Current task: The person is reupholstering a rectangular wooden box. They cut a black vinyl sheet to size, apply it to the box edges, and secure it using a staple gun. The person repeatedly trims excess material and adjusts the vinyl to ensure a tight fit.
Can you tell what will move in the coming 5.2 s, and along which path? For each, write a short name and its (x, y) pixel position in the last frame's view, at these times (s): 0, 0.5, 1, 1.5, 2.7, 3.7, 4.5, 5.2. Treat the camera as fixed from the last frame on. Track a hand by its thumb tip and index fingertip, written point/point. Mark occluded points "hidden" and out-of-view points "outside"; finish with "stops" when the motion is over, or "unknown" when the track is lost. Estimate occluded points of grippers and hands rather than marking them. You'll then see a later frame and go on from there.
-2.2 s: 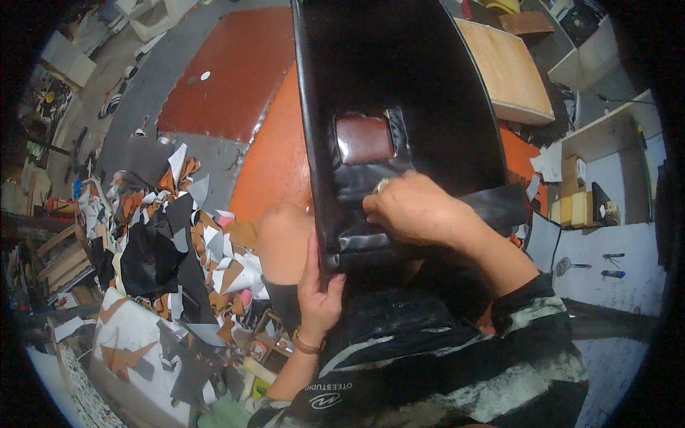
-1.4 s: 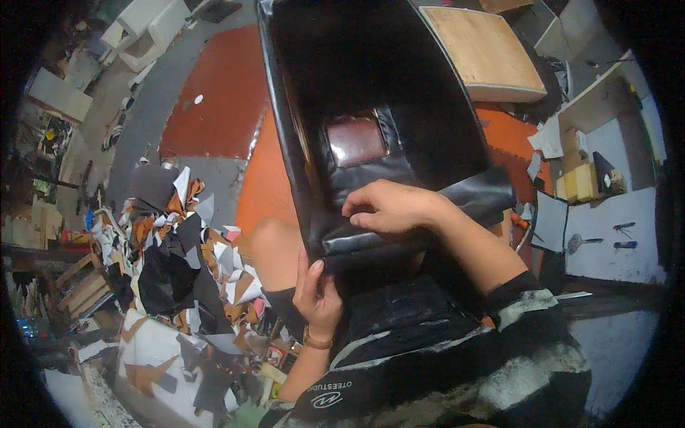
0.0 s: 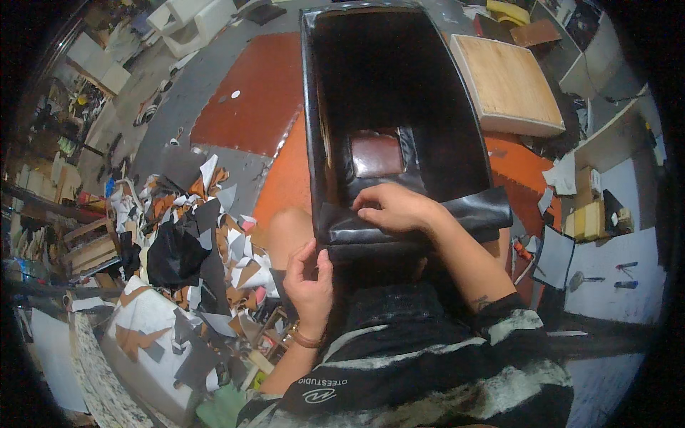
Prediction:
black vinyl edge flap with gray backing: (428, 219) (423, 215) (432, 212) (424, 212) (418, 216) (413, 240) (410, 250) (412, 225)
left hand: (324, 255)/(314, 244) (327, 258)/(321, 247) (318, 258)/(310, 247) (317, 257)/(311, 246) (324, 256)/(321, 245) (321, 259)/(317, 243) (328, 262)/(327, 249) (325, 247)/(320, 243)
right hand: (361, 215)/(357, 209) (347, 245)/(330, 224) (342, 228)/(345, 199) (346, 215)/(350, 198) (353, 210)/(357, 197) (374, 273)/(376, 268) (408, 269)/(395, 257) (489, 192)/(494, 177)

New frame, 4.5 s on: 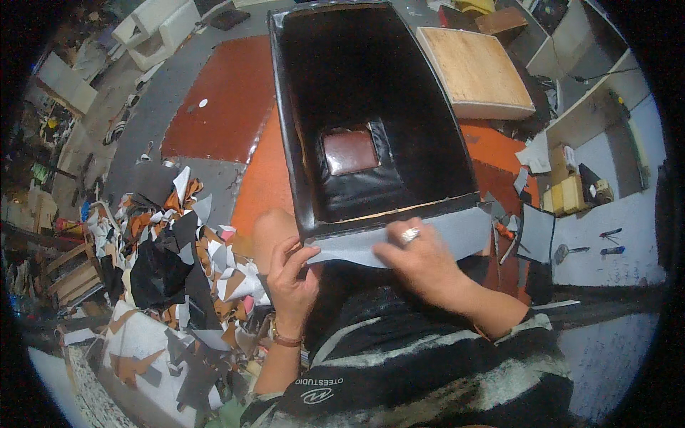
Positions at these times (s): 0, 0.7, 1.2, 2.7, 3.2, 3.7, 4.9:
black vinyl-covered wooden box: (369, 128) (373, 132) (379, 124) (367, 117) (375, 113) (374, 126) (370, 127)
black vinyl edge flap with gray backing: (396, 241) (395, 216) (398, 212) (393, 204) (396, 207) (398, 217) (387, 224)
left hand: (315, 263)/(313, 250) (310, 248)/(305, 244) (297, 244)/(289, 252) (410, 262)/(402, 212) (401, 263)/(400, 216) (374, 265)/(363, 223) (348, 242)/(360, 212)
right hand: (397, 260)/(383, 250) (467, 176)/(470, 161) (468, 200)/(471, 204) (466, 201)/(470, 202) (415, 249)/(417, 212) (426, 240)/(429, 208) (415, 223)/(412, 201)

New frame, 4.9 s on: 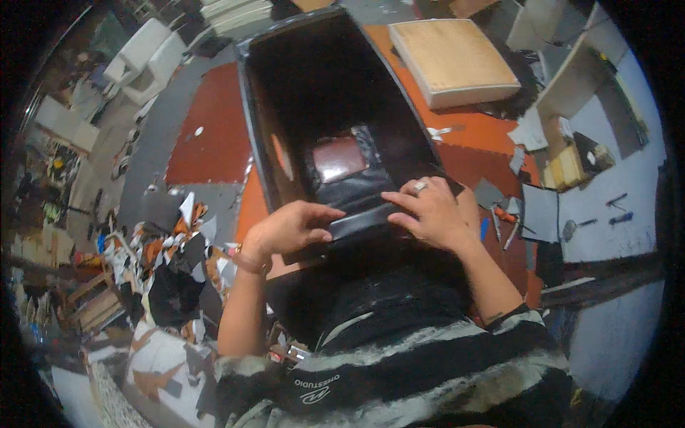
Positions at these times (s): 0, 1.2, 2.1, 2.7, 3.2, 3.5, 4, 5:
black vinyl-covered wooden box: (337, 134) (332, 138) (343, 135) (347, 136) (354, 123) (349, 116) (372, 122) (373, 129)
black vinyl edge flap with gray backing: (366, 223) (364, 215) (389, 228) (393, 219) (400, 217) (399, 203) (448, 203) (446, 208)
left hand: (330, 244)/(341, 215) (297, 257)/(286, 227) (368, 239)/(371, 208) (363, 238)/(369, 218) (344, 226)/(342, 202) (323, 208)/(318, 205) (410, 234)/(397, 202) (380, 261)/(369, 230)
right hand: (393, 219)/(389, 197) (404, 232)/(393, 213) (447, 212)/(462, 182) (416, 227)/(419, 201) (411, 222)/(420, 195) (430, 185)/(434, 164) (475, 174)/(469, 143) (470, 182)/(492, 148)

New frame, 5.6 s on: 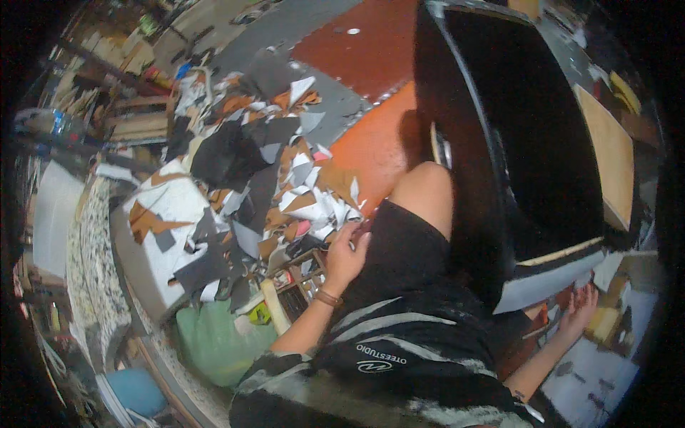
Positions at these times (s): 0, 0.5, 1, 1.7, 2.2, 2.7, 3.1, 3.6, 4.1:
black vinyl-covered wooden box: (512, 155) (518, 145) (514, 137) (516, 143) stops
black vinyl edge flap with gray backing: (548, 282) (566, 277) (561, 281) (554, 276) stops
short gray vinyl scrap: hidden (221, 230) (268, 204) (453, 327) (303, 241) (327, 240) (327, 240) (327, 240) hidden
left hand: (369, 238)/(360, 226) (238, 235)/(238, 236) (295, 214)/(289, 214) (430, 324)/(450, 316) (315, 279)/(306, 275) (341, 279)/(340, 264) (345, 273)/(341, 263) (307, 237)/(309, 242) (410, 260)/(411, 247)
right hand: (590, 290)/(594, 287) (614, 265)/(614, 258) (620, 257)/(622, 246) (463, 346)/(483, 326) (388, 383)/(385, 374) (316, 365)/(303, 359) (491, 401)/(482, 375) (543, 299)/(537, 305) (464, 313)/(489, 277)

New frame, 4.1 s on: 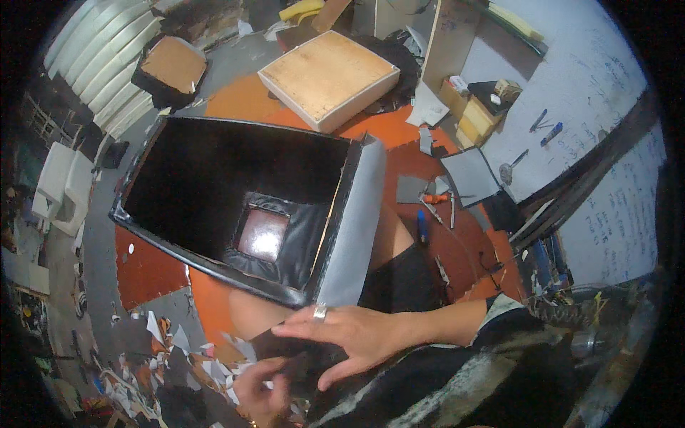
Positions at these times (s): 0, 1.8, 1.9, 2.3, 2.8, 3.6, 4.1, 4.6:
long black vinyl strip with gray backing: (302, 369) (272, 349) (270, 334) (305, 219) (322, 286) (366, 196) (322, 282) (330, 265)
left hand: (277, 368)/(266, 364) (228, 343)/(233, 330) (217, 323)/(222, 304) (311, 286)/(310, 279) (354, 331)/(341, 319) (272, 294)/(270, 291) (259, 327)/(263, 325) (276, 308)/(271, 306)
right hand: (313, 370)/(289, 341) (331, 348)/(336, 344) (325, 343)/(329, 338) (316, 262)/(309, 260) (325, 314)/(307, 242) (446, 125)/(434, 127) (443, 287)/(448, 281) (434, 268)/(432, 274)

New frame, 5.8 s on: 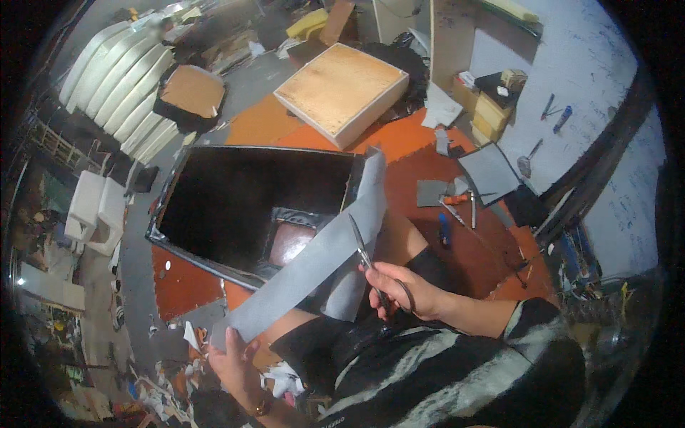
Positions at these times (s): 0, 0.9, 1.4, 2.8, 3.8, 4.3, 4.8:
black vinyl-covered wooden box: (257, 216) (257, 216) (257, 216) (257, 216) (270, 230) (271, 236) (282, 245)
black vinyl edge flap with gray backing: (359, 257) (359, 257) (359, 257) (359, 257) (373, 236) hidden hidden
long black vinyl strip with gray backing: (308, 267) (343, 252) (348, 246) (343, 230) (347, 229) (365, 230) (365, 230)
metal scissors: (371, 267) (400, 200) (417, 303) (449, 215) (471, 253) stops
left hand: (229, 330)/(226, 325) (302, 360)/(295, 342) (329, 321)/(332, 319) (343, 311)/(322, 297) (380, 342)/(369, 320) (309, 332)/(307, 312) (302, 326)/(311, 312)
right hand: (366, 270)/(366, 285) (392, 203)/(397, 216) (434, 320)/(414, 307) (438, 231)/(442, 221) (397, 194)/(377, 183) (454, 217)/(455, 211) (480, 316)/(482, 313)

